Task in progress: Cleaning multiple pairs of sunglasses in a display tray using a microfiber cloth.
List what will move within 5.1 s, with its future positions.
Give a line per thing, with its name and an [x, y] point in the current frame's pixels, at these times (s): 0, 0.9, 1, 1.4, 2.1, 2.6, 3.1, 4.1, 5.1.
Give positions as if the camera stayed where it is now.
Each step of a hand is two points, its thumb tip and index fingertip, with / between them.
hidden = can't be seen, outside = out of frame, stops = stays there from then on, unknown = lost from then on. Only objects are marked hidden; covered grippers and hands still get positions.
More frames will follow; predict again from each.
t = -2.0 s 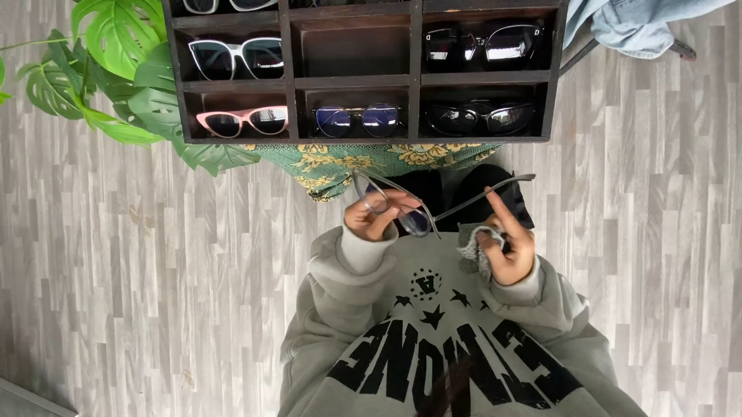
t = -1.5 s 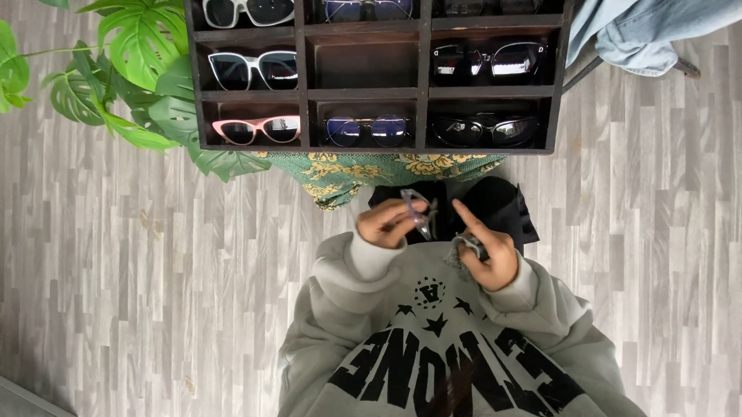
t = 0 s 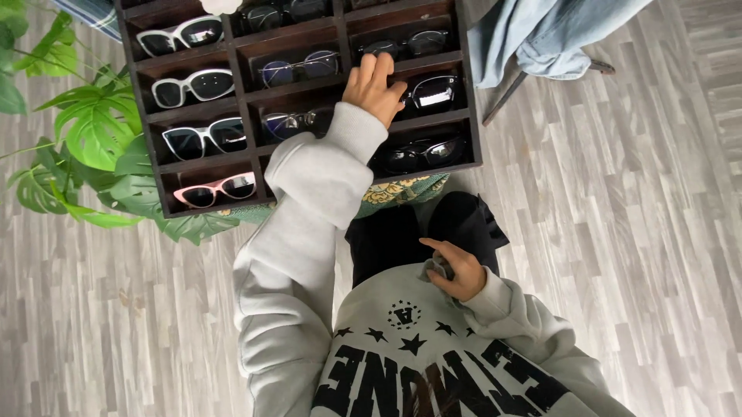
black cat-eye sunglasses: [420, 95] [420, 217] [423, 224] [422, 267] [410, 241] [417, 243] [425, 248] [398, 225] [386, 235]
grey microfiber cloth: [438, 269] [482, 234] [498, 230] [449, 222] [427, 213] [445, 238] [445, 238] [485, 246] [438, 231]
left hand: [397, 104]/[396, 92] [420, 227]/[431, 228] [422, 230]/[436, 231] [418, 241]/[435, 240] [403, 239]/[424, 257] [414, 244]/[431, 260] [420, 251]/[432, 266] [387, 231]/[414, 232] [392, 243]/[408, 227]
right hand: [428, 267]/[422, 240] [488, 213]/[468, 214] [515, 209]/[490, 214] [423, 267]/[413, 241] [430, 241]/[419, 226] [429, 244]/[444, 198] [433, 242]/[464, 183] [491, 250]/[513, 227] [431, 221]/[453, 187]

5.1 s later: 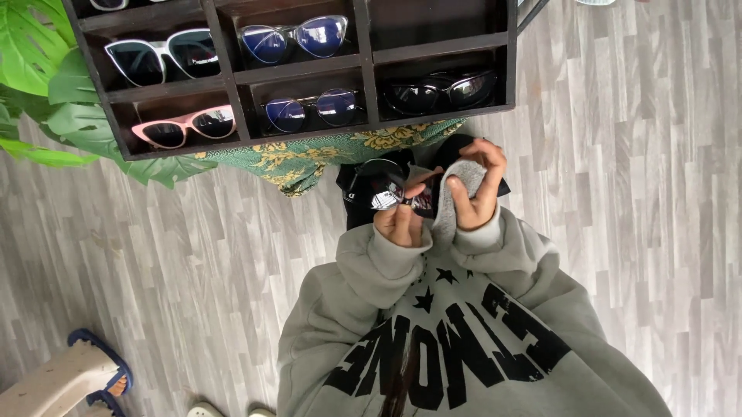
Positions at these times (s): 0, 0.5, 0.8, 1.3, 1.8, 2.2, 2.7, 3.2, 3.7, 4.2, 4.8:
black cat-eye sunglasses: [401, 198] [390, 190] [391, 186] [393, 190] [389, 193] [389, 196] [376, 195] [372, 195] [376, 195] [390, 213] [379, 204]
grey microfiber cloth: [457, 191] [448, 195] [434, 198] [436, 207] [433, 211] [434, 210] [425, 211] [475, 204] [468, 227] [455, 224] [446, 224]
left hand: [404, 204]/[423, 185] [389, 197]/[411, 182] [406, 197]/[425, 181] [405, 203]/[425, 181] [399, 207]/[419, 181] [396, 209]/[420, 189] [381, 213]/[402, 193] [364, 210]/[381, 188] [367, 212]/[387, 191] [384, 230]/[407, 217] [375, 220]/[400, 210]
right hand: [449, 179]/[479, 139] [441, 184]/[462, 152] [421, 188]/[457, 146] [413, 199]/[458, 152] [418, 201]/[453, 159] [421, 199]/[452, 156] [406, 206]/[448, 165] [480, 181]/[477, 176] [463, 210]/[469, 211] [444, 213]/[458, 198] [430, 214]/[444, 194]

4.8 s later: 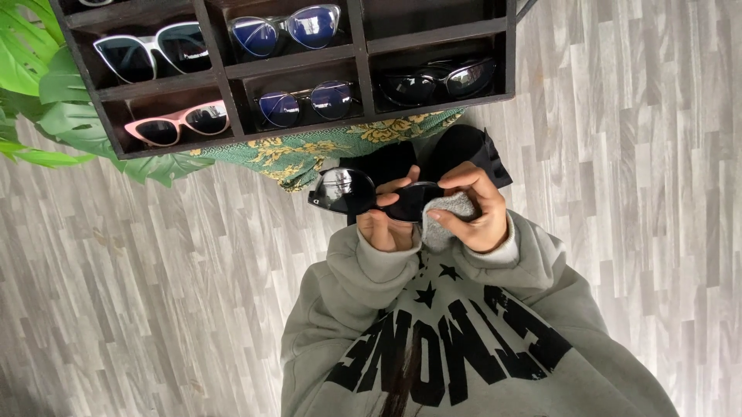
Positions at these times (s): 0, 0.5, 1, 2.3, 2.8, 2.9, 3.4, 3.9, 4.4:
grey microfiber cloth: [445, 217] [451, 204] [476, 200] [449, 201] [460, 197] [458, 205] [451, 201] [446, 203] [440, 182]
left hand: [373, 214]/[398, 203] [389, 212]/[414, 202] [361, 202]/[385, 188] [374, 219]/[399, 206] [379, 220]/[407, 211] [369, 216]/[395, 206] [369, 215]/[396, 206] [367, 213]/[391, 200] [381, 207]/[402, 188]
right hand: [429, 207]/[443, 186] [439, 193]/[458, 189] [496, 177]/[498, 176] [447, 213]/[434, 212] [462, 207]/[445, 207] [451, 220]/[435, 223] [448, 221]/[435, 217] [441, 229]/[410, 219] [436, 229]/[397, 214]

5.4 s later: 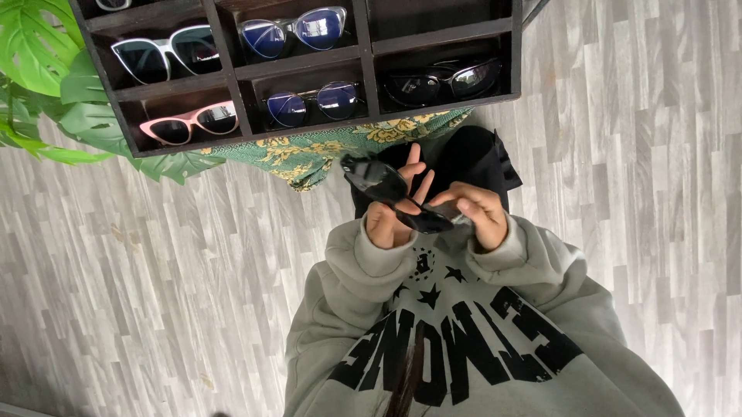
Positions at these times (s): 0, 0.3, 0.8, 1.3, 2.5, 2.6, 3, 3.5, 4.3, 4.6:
black cat-eye sunglasses: [395, 198] [413, 210] [399, 194] [406, 219] [409, 224] [409, 224] [417, 227] [418, 229] [421, 237] [424, 235]
grey microfiber cloth: [454, 235] [452, 241] [446, 208] [454, 207] [470, 161] [471, 166] [441, 161] [437, 172] [423, 197] [437, 174]
left hand: [380, 209]/[418, 213] [401, 228]/[435, 232] [405, 198]/[418, 195] [417, 218]/[438, 221] [418, 226]/[434, 235] [418, 225]/[434, 236] [425, 233]/[441, 246] [419, 230]/[438, 241] [424, 242]/[444, 249] [432, 244]/[453, 242]
right hand: [459, 199]/[430, 200] [433, 217]/[415, 217] [444, 206]/[440, 197] [479, 209]/[473, 202] [483, 161]/[482, 159] [499, 156]/[498, 155] [440, 208]/[445, 189] [443, 217]/[425, 218] [444, 285]/[408, 212] [446, 255]/[426, 200]

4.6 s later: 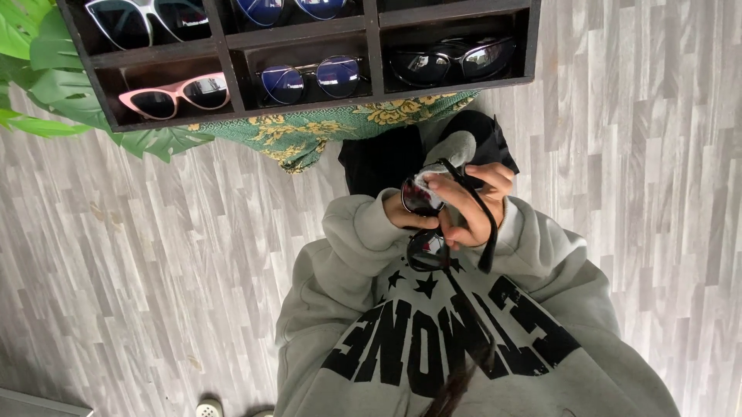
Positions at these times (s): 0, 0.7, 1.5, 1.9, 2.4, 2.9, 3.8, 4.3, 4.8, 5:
black cat-eye sunglasses: [425, 222] [423, 210] [400, 217] [387, 191] [386, 208] [419, 225] [417, 199] [400, 189] [439, 219] [442, 217]
grey microfiber cloth: [445, 160] [452, 178] [447, 182] [433, 172] [431, 179] [490, 165] [522, 169] [580, 169] [460, 174] [463, 170]
left hand: [433, 232]/[455, 231] [436, 223]/[456, 207] [406, 223]/[414, 199] [395, 182]/[407, 181] [389, 204]/[398, 207] [432, 234]/[433, 217] [440, 184]/[435, 174] [409, 186]/[423, 193] [450, 216]/[460, 234] [453, 213]/[461, 229]
right hand: [451, 245]/[432, 186] [463, 204]/[457, 198] [425, 226]/[424, 206] [441, 198]/[413, 190] [447, 206]/[410, 206] [523, 189]/[540, 137] [609, 203]/[588, 176] [694, 193]/[666, 166] [458, 169]/[454, 148] [461, 167]/[460, 145]

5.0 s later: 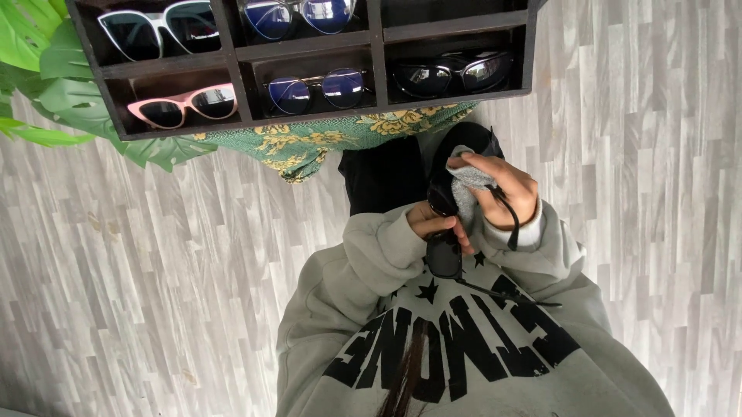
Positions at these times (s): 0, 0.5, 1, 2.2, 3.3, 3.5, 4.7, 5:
black cat-eye sunglasses: [444, 226] [442, 214] [425, 220] [416, 200] outside outside outside outside
grey microfiber cloth: [466, 180] [532, 196] [494, 216] [456, 218] [494, 238] [494, 236] [497, 201] [497, 204]
left hand: [454, 222]/[462, 237] [447, 204]/[453, 215] [425, 221]/[440, 233] [417, 204]/[415, 173] outside outside outside outside
right hand: [463, 176]/[463, 155] [595, 196]/[629, 182] [494, 200]/[505, 160] [458, 206]/[434, 177] [495, 190]/[484, 172] [493, 189]/[483, 172] [489, 183]/[503, 159] [494, 187]/[498, 165]

